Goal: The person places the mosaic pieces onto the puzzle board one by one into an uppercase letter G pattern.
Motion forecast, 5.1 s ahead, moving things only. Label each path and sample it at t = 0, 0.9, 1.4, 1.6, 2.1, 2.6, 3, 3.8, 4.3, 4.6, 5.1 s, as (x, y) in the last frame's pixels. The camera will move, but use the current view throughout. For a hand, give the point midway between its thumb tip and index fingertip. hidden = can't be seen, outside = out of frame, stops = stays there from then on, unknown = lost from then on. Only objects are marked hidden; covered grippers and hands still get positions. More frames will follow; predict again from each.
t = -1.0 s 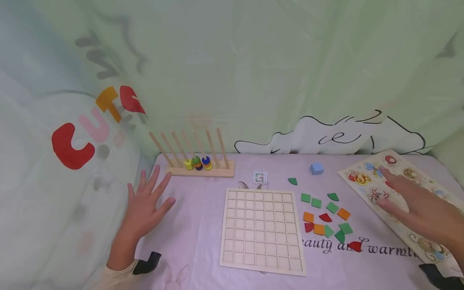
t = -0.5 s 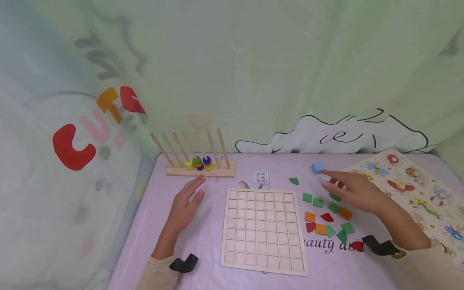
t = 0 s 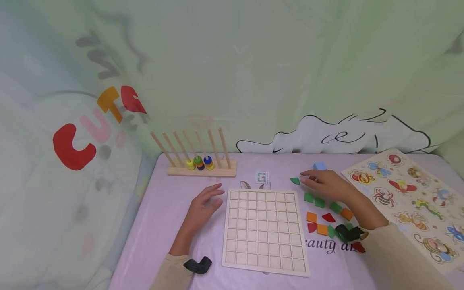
green quarter-circle tile: (295, 180) (294, 180) (295, 180) (295, 180) (295, 181) (294, 181) (298, 182) (299, 186) (294, 192) (286, 196) (277, 202)
left hand: (234, 196) (241, 206) (241, 207) stops
right hand: (311, 178) (305, 179) (305, 180) (305, 181) (305, 182) (304, 182) (307, 181) (309, 184) (302, 192) (297, 197) (288, 201)

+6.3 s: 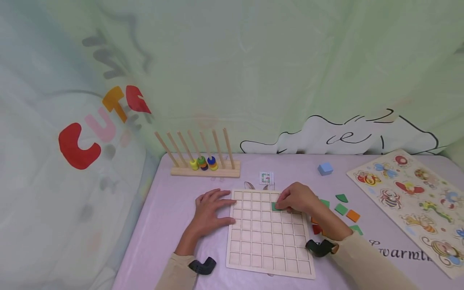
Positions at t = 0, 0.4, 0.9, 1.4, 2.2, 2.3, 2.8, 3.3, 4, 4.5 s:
right hand: (288, 206) (288, 206) (288, 207) (288, 206) (293, 205) (298, 203) (319, 210) (323, 216) stops

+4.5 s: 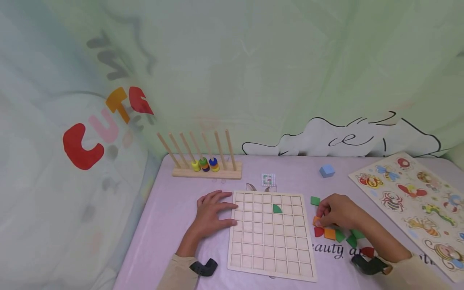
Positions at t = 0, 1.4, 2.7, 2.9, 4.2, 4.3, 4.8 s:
orange square tile: (317, 222) (281, 205) (268, 207) stops
right hand: (326, 220) (290, 203) (278, 204) stops

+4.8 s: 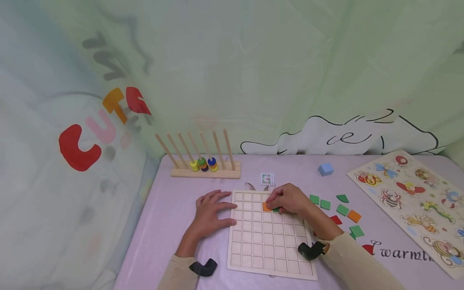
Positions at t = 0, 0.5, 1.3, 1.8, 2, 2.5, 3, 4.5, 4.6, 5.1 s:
green square tile: (326, 205) (326, 205) (325, 204) (324, 203) (324, 203) (324, 204) (324, 205) (293, 203) (289, 203) (274, 203)
right hand: (277, 204) (285, 200) (326, 198) (332, 204) (333, 204) (335, 207) (335, 207) (300, 201) (297, 200) (284, 201)

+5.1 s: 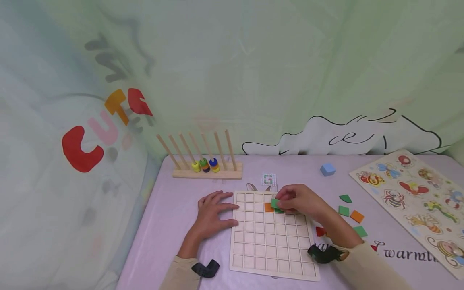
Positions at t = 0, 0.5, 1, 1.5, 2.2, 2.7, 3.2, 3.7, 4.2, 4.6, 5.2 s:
green square tile: (276, 204) (262, 204) (259, 204) stops
right hand: (285, 201) (273, 201) (271, 202) (271, 205) (271, 205) (286, 194) (329, 196) (350, 208) (357, 214) (356, 207) (355, 197)

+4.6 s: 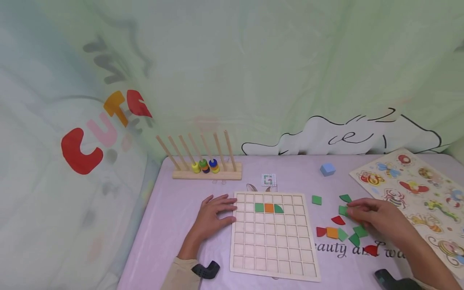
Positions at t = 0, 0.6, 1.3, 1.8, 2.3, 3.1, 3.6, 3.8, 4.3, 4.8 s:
green quarter-circle tile: (346, 197) (345, 197) (344, 203) (345, 204) (337, 196) (282, 205) (264, 207) (256, 207) (251, 208) (249, 209)
right hand: (356, 207) (355, 197) (353, 202) (353, 204) (341, 197) (291, 202) (275, 205) (269, 205) (262, 204) (261, 205)

